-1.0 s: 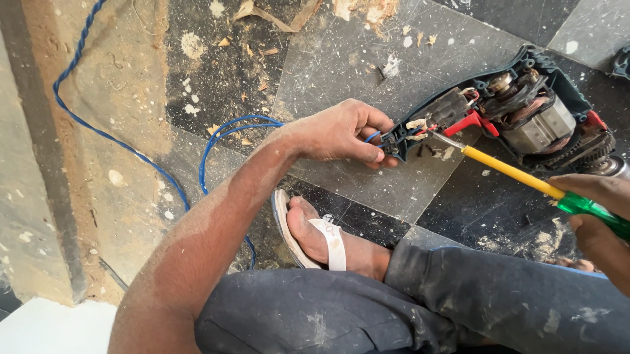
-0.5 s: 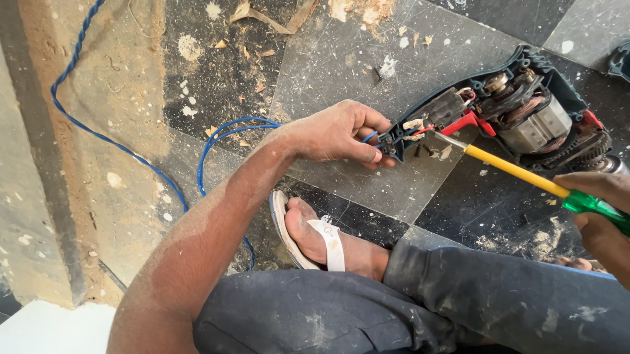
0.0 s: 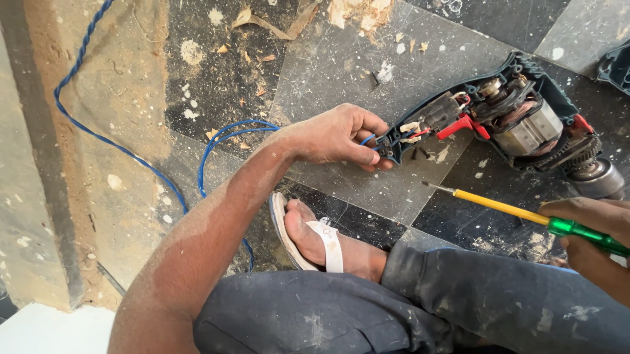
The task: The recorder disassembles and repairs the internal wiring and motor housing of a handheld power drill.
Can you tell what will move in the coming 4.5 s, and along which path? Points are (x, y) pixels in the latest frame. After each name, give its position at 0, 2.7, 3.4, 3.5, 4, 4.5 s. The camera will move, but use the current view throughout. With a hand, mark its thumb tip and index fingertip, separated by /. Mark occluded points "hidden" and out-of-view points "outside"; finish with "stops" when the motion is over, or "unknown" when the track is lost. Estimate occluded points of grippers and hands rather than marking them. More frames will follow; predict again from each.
green and yellow screwdriver: (534, 217) (545, 200) (545, 196) (541, 192) (532, 207) (558, 251)
opened power drill: (510, 116) (524, 106) (529, 104) (529, 105) (529, 105) (521, 127)
blue twisted power cord: (208, 149) (234, 147) (221, 134) (253, 133) stops
left hand: (374, 163)/(392, 155) (381, 171)/(405, 166) (364, 151)/(388, 131) (371, 136)/(371, 121) (392, 152)/(386, 147) (456, 166)/(419, 182)
right hand: (559, 232)/(540, 211) (582, 208)/(565, 194) (586, 203)/(565, 186) (581, 207)/(563, 184) (587, 224)/(579, 193) (598, 285)/(588, 250)

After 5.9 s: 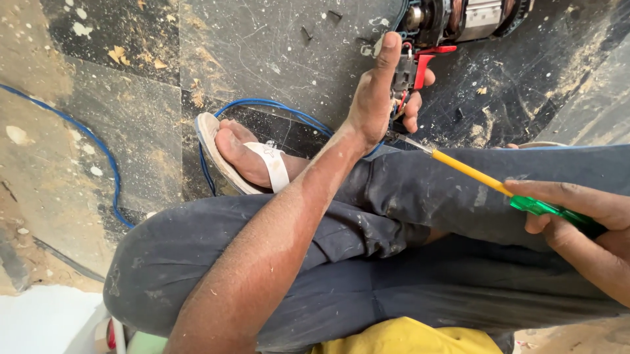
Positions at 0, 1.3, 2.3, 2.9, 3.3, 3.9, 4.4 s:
green and yellow screwdriver: (500, 187) (461, 173) (465, 179) (459, 176) (462, 177) (459, 170) (464, 168)
opened power drill: (453, 25) (436, 51) (433, 44) (434, 44) (438, 47) (437, 44) (437, 33)
left hand: (384, 38)/(429, 81) (387, 53)/(418, 92) (381, 50)/(415, 85) (383, 53)/(412, 88) (383, 55)/(412, 87) (386, 54)/(414, 85) (386, 43)/(415, 80)
right hand: (545, 221)/(515, 191) (484, 202)/(468, 173) (500, 206)/(473, 170) (469, 205)/(461, 178) (472, 200)/(458, 170) (477, 200)/(464, 172) (491, 206)/(467, 166)

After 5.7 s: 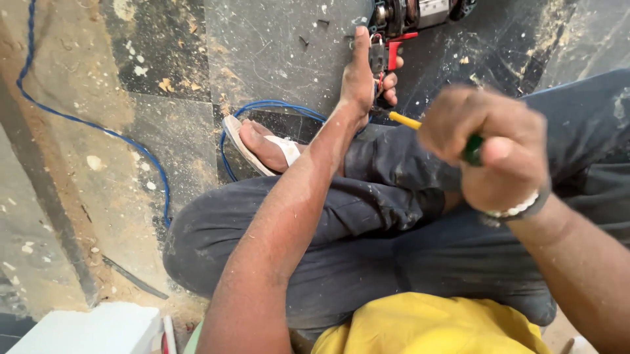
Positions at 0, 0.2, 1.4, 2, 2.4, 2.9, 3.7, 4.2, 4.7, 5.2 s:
green and yellow screwdriver: (428, 130) (427, 117) (417, 121) (415, 114) (409, 119) (411, 123) (423, 117) (422, 104) (413, 102) (396, 118)
opened power drill: (411, 18) (408, 14) (403, 9) stops
left hand: (357, 25)/(398, 57) (352, 22)/(394, 56) (348, 20)/(391, 56) stops
right hand: (508, 145)/(463, 153) (512, 134)/(462, 120) (502, 130)/(478, 158) (501, 121)/(463, 135) (486, 137)/(467, 156) (488, 134)/(469, 154) (516, 121)/(490, 130) (508, 107)/(490, 104) (488, 108)/(472, 93) (449, 145)/(438, 113)

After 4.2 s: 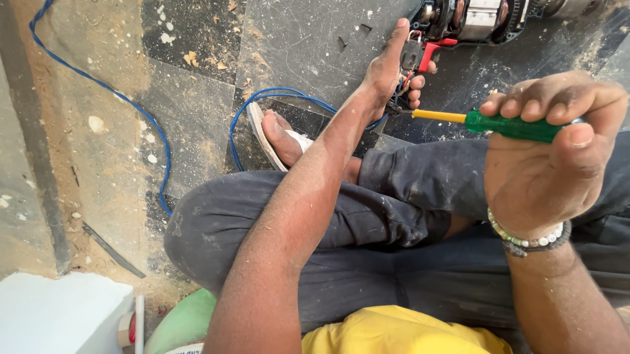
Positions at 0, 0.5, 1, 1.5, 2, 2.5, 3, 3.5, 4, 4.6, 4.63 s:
green and yellow screwdriver: (477, 121) (474, 117) (460, 129) (461, 125) (459, 126) (458, 138) (470, 129) (455, 125) (472, 131) (468, 112) (471, 111)
left hand: (400, 21)/(430, 69) (402, 21)/(433, 68) (400, 18)/(431, 67) (402, 18)/(431, 68) (402, 18)/(432, 68) (403, 18)/(430, 69) (404, 18)/(431, 69) (404, 18)/(432, 69) (401, 18)/(429, 68) (402, 18)/(423, 55) (402, 18)/(422, 54)
right hand: (574, 143)/(547, 137) (560, 139)/(536, 121) (518, 167)/(502, 133) (556, 157)/(504, 131) (568, 154)/(510, 142) (572, 182)/(498, 169) (584, 173)/(523, 149) (564, 156)/(494, 140) (606, 153)/(519, 160) (394, 114)/(405, 106) (396, 113)/(404, 105)

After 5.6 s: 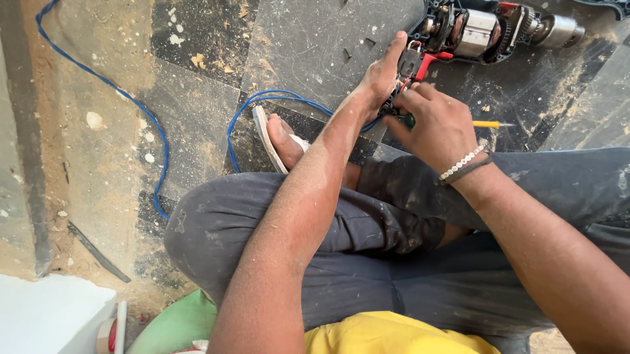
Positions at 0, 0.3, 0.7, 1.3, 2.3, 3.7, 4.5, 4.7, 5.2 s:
green and yellow screwdriver: (458, 123) (460, 111) (462, 112) (456, 107) (455, 104) (442, 91) stops
opened power drill: (462, 35) (462, 34) (462, 34) (463, 30) (458, 33) (466, 18) (473, 22) (481, 21) (481, 21)
blue twisted power cord: (242, 107) (242, 107) (242, 107) (242, 107) (242, 107) (242, 107) (249, 88) (250, 88) (254, 93)
left hand: (401, 34)/(416, 70) (401, 33)/(418, 72) (401, 31)/(414, 73) (403, 28)/(418, 67) (399, 28)/(422, 65) (389, 89)/(388, 71) (380, 96)/(380, 85) (382, 96)/(372, 83) (380, 106)/(369, 104)
right hand: (394, 122)/(392, 104) (403, 121)/(394, 113) (395, 116)/(398, 105) (401, 111)/(396, 103) (417, 94)/(409, 87) (397, 97)/(402, 87) (398, 95)/(404, 91) (397, 95)/(405, 91) (398, 94)/(408, 88)

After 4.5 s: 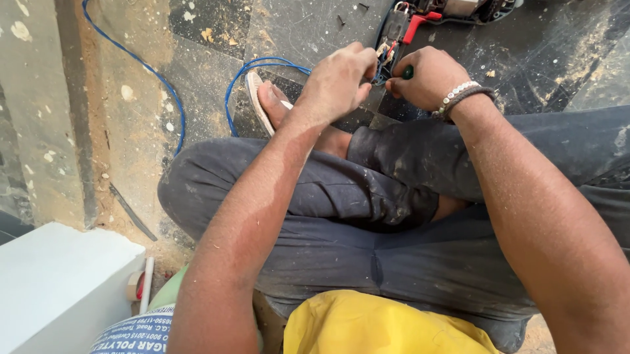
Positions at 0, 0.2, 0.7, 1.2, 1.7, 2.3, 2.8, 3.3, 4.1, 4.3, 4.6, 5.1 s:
green and yellow screwdriver: (415, 75) (416, 75) (417, 77) (418, 91) (407, 137) stops
opened power drill: (445, 9) (453, 8) (453, 8) (453, 8) (447, 11) (451, 7) (453, 8) (444, 24) stops
blue twisted power cord: (238, 75) (240, 75) (245, 81) (237, 87) (228, 97) (234, 91) (234, 93) (231, 105) (225, 118) (224, 116) (223, 110) (215, 111)
left hand: (368, 87)/(367, 75) (371, 86)/(361, 74) (370, 97)/(360, 95) (357, 84)/(358, 86) (352, 75)/(358, 86) (362, 89)/(363, 90) (363, 103)/(365, 86) (359, 76)/(353, 69) (350, 79)/(353, 80) (356, 90)/(354, 91) (352, 82)/(349, 83) (366, 71)/(356, 64)
right hand: (388, 86)/(396, 83) (387, 86)/(397, 83) (388, 85)/(401, 80) (402, 96)/(414, 77) (389, 75)/(388, 59) (371, 65)/(368, 56) (384, 51)/(374, 41) (404, 45)/(406, 43) (358, 105)/(355, 107) (359, 102)/(354, 103) (357, 101)/(357, 95) (396, 57)/(395, 56)

